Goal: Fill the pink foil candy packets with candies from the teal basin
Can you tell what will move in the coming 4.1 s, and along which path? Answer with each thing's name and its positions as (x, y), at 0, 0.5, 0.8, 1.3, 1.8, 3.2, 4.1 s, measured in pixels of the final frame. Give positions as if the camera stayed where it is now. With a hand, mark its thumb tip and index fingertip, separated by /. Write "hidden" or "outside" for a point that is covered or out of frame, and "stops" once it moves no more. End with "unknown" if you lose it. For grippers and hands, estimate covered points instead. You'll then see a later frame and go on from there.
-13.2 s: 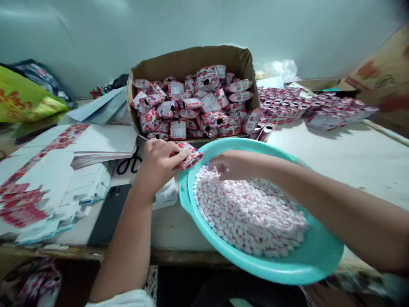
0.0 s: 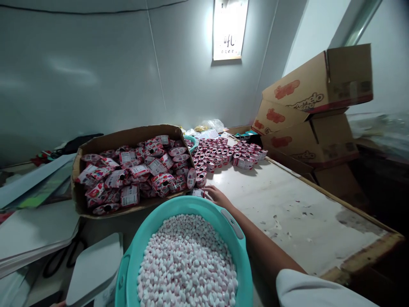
pink foil candy packet: (200, 194) (199, 193) (208, 189) (177, 271) (156, 237) (163, 249) (160, 250)
right hand: (203, 197)/(200, 190) (205, 199)/(200, 194) (212, 190)/(214, 188) (177, 251)/(176, 234) (196, 288)/(177, 238) (168, 258)/(165, 236) outside/(193, 272)

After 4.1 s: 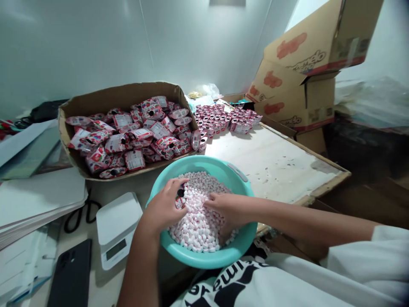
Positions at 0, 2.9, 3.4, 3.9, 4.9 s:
pink foil candy packet: (180, 197) hidden (174, 186) (176, 186) (175, 189)

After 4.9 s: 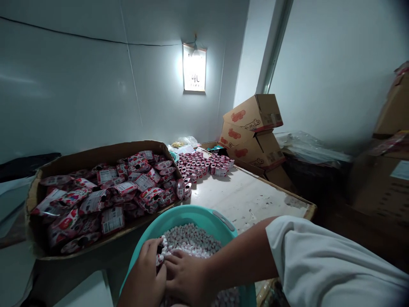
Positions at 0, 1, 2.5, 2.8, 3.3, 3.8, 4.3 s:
pink foil candy packet: (159, 254) (158, 253) (151, 250) (148, 251) (145, 249) (146, 244) (150, 242)
left hand: (159, 259)/(164, 240) (157, 259)/(163, 244) (155, 251)/(153, 230) (153, 251)/(152, 241) (150, 249)/(150, 234) (154, 248)/(138, 226) (157, 251)/(140, 222)

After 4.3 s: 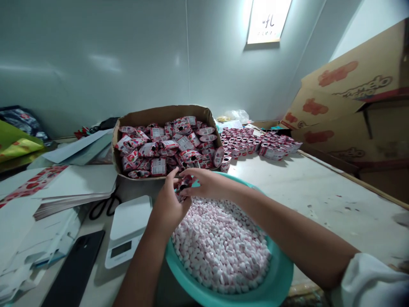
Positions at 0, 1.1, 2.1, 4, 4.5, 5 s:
pink foil candy packet: (183, 186) (183, 190) (188, 193) (182, 189) (134, 178) (125, 211)
left hand: (188, 194)/(177, 168) (188, 195)/(181, 173) (193, 204)/(193, 180) (190, 195)/(182, 172) (145, 183)/(131, 167) (131, 206)/(126, 189)
right hand: (182, 194)/(179, 179) (204, 227)/(197, 219) (190, 199)/(187, 190) (186, 181)/(184, 177) (206, 237)/(188, 214) unknown

